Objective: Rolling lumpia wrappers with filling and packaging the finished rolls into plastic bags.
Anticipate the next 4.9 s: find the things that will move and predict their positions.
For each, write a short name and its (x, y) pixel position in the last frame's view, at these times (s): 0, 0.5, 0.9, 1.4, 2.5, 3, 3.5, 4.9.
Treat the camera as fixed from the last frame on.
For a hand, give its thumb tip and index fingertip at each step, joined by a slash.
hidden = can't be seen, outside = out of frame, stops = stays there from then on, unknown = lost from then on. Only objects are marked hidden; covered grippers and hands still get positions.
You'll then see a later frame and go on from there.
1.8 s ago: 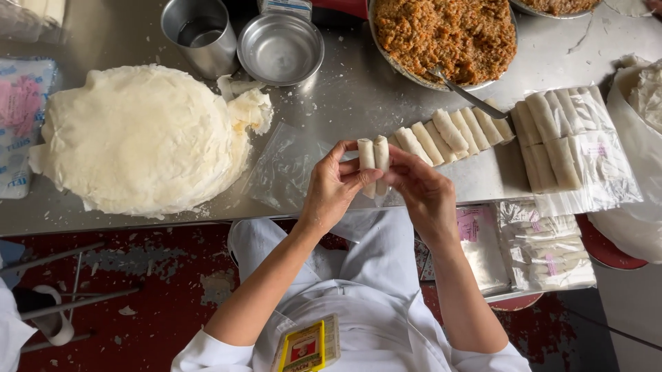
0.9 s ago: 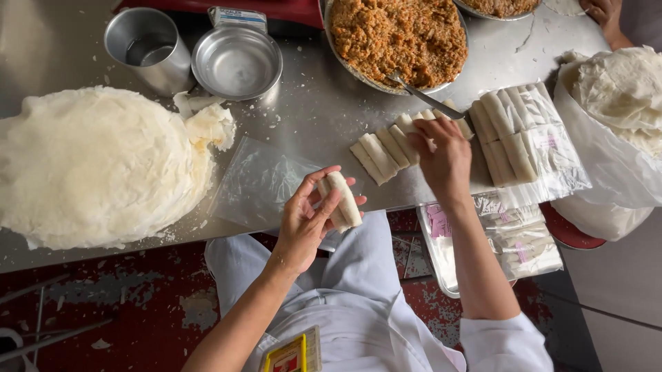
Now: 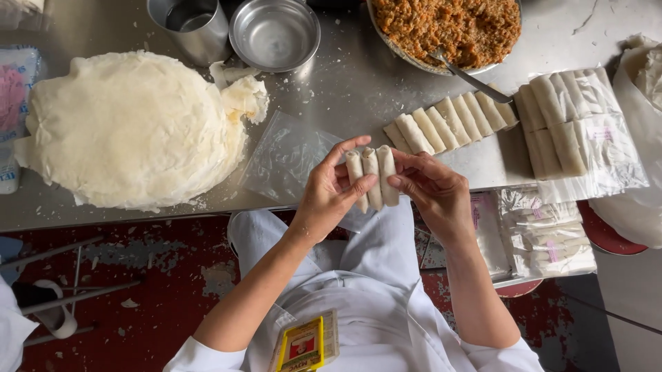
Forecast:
bunch of three lumpia rolls: (371, 176) (326, 171) (333, 199) (429, 198) hidden hidden (306, 166) (319, 166)
clear plastic bag: (293, 160) (293, 160) (293, 160) (305, 160) (279, 192) (312, 176) (316, 176) (345, 179)
left hand: (377, 176)/(370, 137) (329, 171)/(313, 138) (311, 177)/(322, 170) (351, 177)/(347, 183) (351, 198)/(348, 189) (411, 225)/(399, 208) (419, 283)/(412, 239) (266, 137)/(261, 97)
right hand: (386, 180)/(389, 156) (338, 201)/(349, 141) (344, 215)/(340, 179) (438, 220)/(450, 189) unknown

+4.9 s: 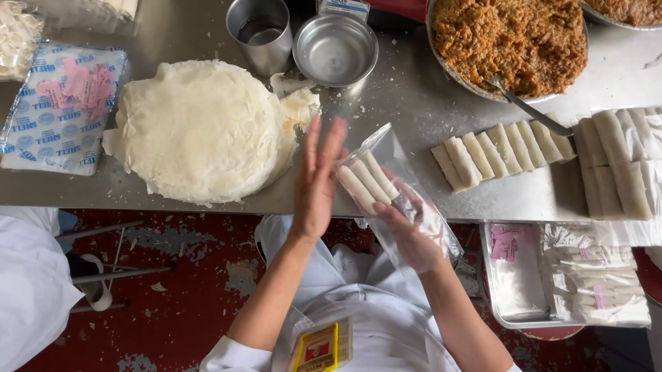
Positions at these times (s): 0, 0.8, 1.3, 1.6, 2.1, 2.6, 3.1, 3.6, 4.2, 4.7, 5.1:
bunch of three lumpia rolls: (366, 182) (339, 177) stops
bunch of three lumpia rolls: (456, 163) (456, 163) (456, 163) (458, 160) (480, 161) (464, 159) (451, 172) (454, 183) (438, 209) (429, 182) (420, 166)
clear plastic bag: (395, 198) (370, 176) (397, 176) stops
left hand: (323, 152)/(318, 113) (309, 160)/(326, 133) (365, 188)/(385, 149) (446, 173)/(433, 135) (477, 167)/(464, 136) (452, 150)/(452, 139) (449, 177)/(446, 157) (446, 196)/(444, 168) (437, 220)/(443, 195) (442, 176)/(443, 143) (423, 166)/(403, 132)
right hand: (374, 201)/(388, 172) (350, 206)/(357, 145) (471, 268)/(453, 263) (456, 172)/(473, 153) (471, 177)/(495, 156) (455, 172)/(482, 144) (453, 182)/(466, 149) (452, 197)/(478, 165) (457, 219)/(484, 180) (440, 187)/(448, 166) (450, 183)/(459, 148)

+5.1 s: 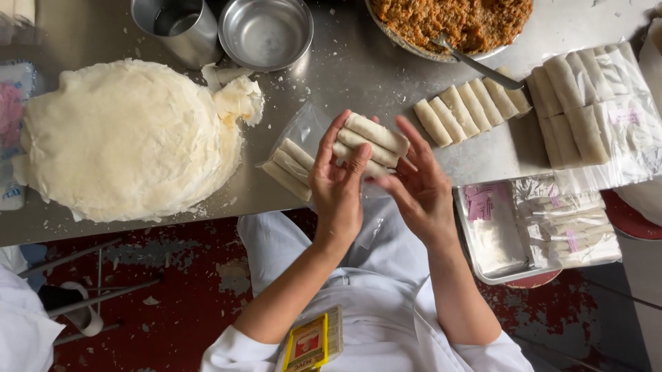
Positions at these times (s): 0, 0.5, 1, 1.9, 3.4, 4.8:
bunch of three lumpia rolls: (369, 146) (378, 177) (455, 246) (442, 245) (364, 153) (316, 150)
clear plastic bag: (308, 150) (308, 150) (308, 150) (347, 180) (336, 170) (332, 168)
left hand: (370, 146)/(346, 112) (361, 161)/(375, 150) (372, 225)/(392, 230) (390, 192)/(402, 207) (357, 151)/(360, 119) (390, 124)/(400, 118)
right hand: (401, 161)/(406, 122) (393, 188)/(396, 152) (473, 269)/(472, 242) (457, 274)/(464, 244) (358, 162)/(345, 124) (370, 161)/(367, 165)

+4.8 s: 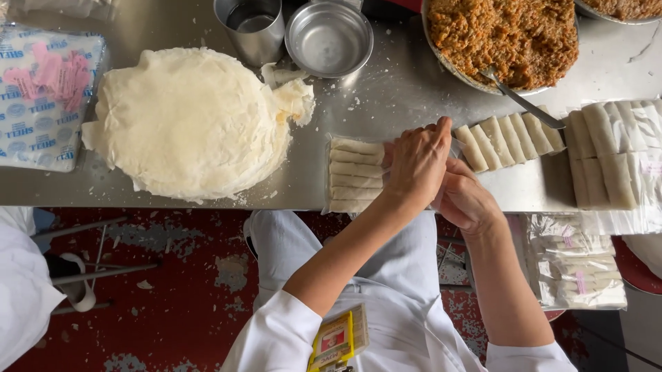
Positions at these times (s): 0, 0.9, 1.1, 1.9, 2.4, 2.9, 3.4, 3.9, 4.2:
bunch of three lumpia rolls: (483, 145) (483, 145) (483, 145) (483, 145) (483, 145) (483, 145) (483, 145) (480, 142) (505, 154)
clear plastic bag: (385, 176) (395, 173) (391, 174) (378, 175) (372, 167) (380, 162) (376, 172) stops
left hand: (436, 143)/(446, 139) (383, 197)/(370, 153) (388, 198)/(378, 155) (390, 185)/(382, 141) (395, 201)/(378, 155) (418, 205)/(415, 162) (424, 193)/(421, 142) (479, 154)/(467, 132) (504, 155)/(490, 112)
right hand: (418, 175)/(417, 178) (423, 178)/(407, 143) (413, 178)/(399, 144) (425, 183)/(404, 150) (431, 189)/(406, 167) (507, 177)/(442, 165) (552, 189)/(558, 164) (497, 149)/(507, 141) (509, 167)/(532, 149)

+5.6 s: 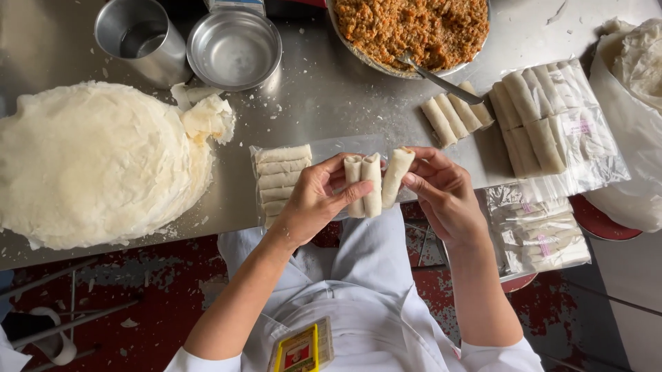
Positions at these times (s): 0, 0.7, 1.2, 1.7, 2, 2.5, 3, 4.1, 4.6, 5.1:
bunch of three lumpia rolls: (374, 183) (364, 166) (362, 174) (327, 177) (327, 188) (476, 200) (597, 237) (375, 181) (358, 184) (344, 197)
clear plastic bag: (319, 170) (319, 170) (319, 170) (319, 170) (319, 170) (319, 170) (326, 188) (338, 190) (326, 193) (323, 198)
left hand: (373, 183)/(375, 160) (364, 158)/(363, 133) (373, 185)/(384, 145) (325, 188)/(303, 151) (301, 187)/(294, 152) (356, 186)/(407, 180) (367, 155)/(382, 170) (377, 157)/(385, 165) unknown
right hand: (401, 179)/(401, 149) (374, 166)/(381, 141) (372, 181)/(380, 152) (340, 200)/(345, 159) (340, 207)/(341, 163) (495, 228)/(494, 200) (612, 273)/(632, 242) (411, 185)/(400, 159) (391, 189)/(376, 166) (375, 196)/(357, 170)

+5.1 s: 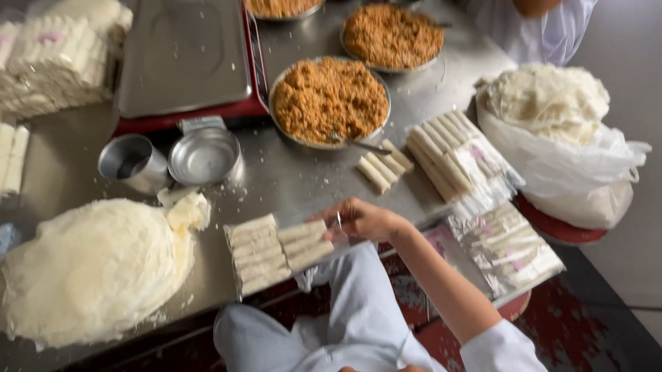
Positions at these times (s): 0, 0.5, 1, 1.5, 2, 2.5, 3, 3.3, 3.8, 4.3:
clear plastic bag: (288, 248) (289, 240) (283, 236) (283, 237) (278, 234) (282, 237) (289, 237) stops
left hand: (375, 357)/(391, 336) (461, 302)/(477, 289) (272, 271)/(253, 239) (287, 270)/(254, 232) (294, 261)/(258, 230) (307, 264)/(281, 234) (313, 262)/(292, 232) (316, 260)/(296, 231) (331, 261)/(306, 222) (333, 254)/(309, 218)
right hand: (322, 234)/(306, 218) (329, 236)/(312, 218) (319, 231)/(301, 220) (318, 233)/(300, 220) (299, 242)/(282, 231) (295, 232)/(285, 232) (318, 234)/(320, 227) (359, 196)/(354, 218) (346, 222)/(350, 192) (336, 228)/(346, 189)

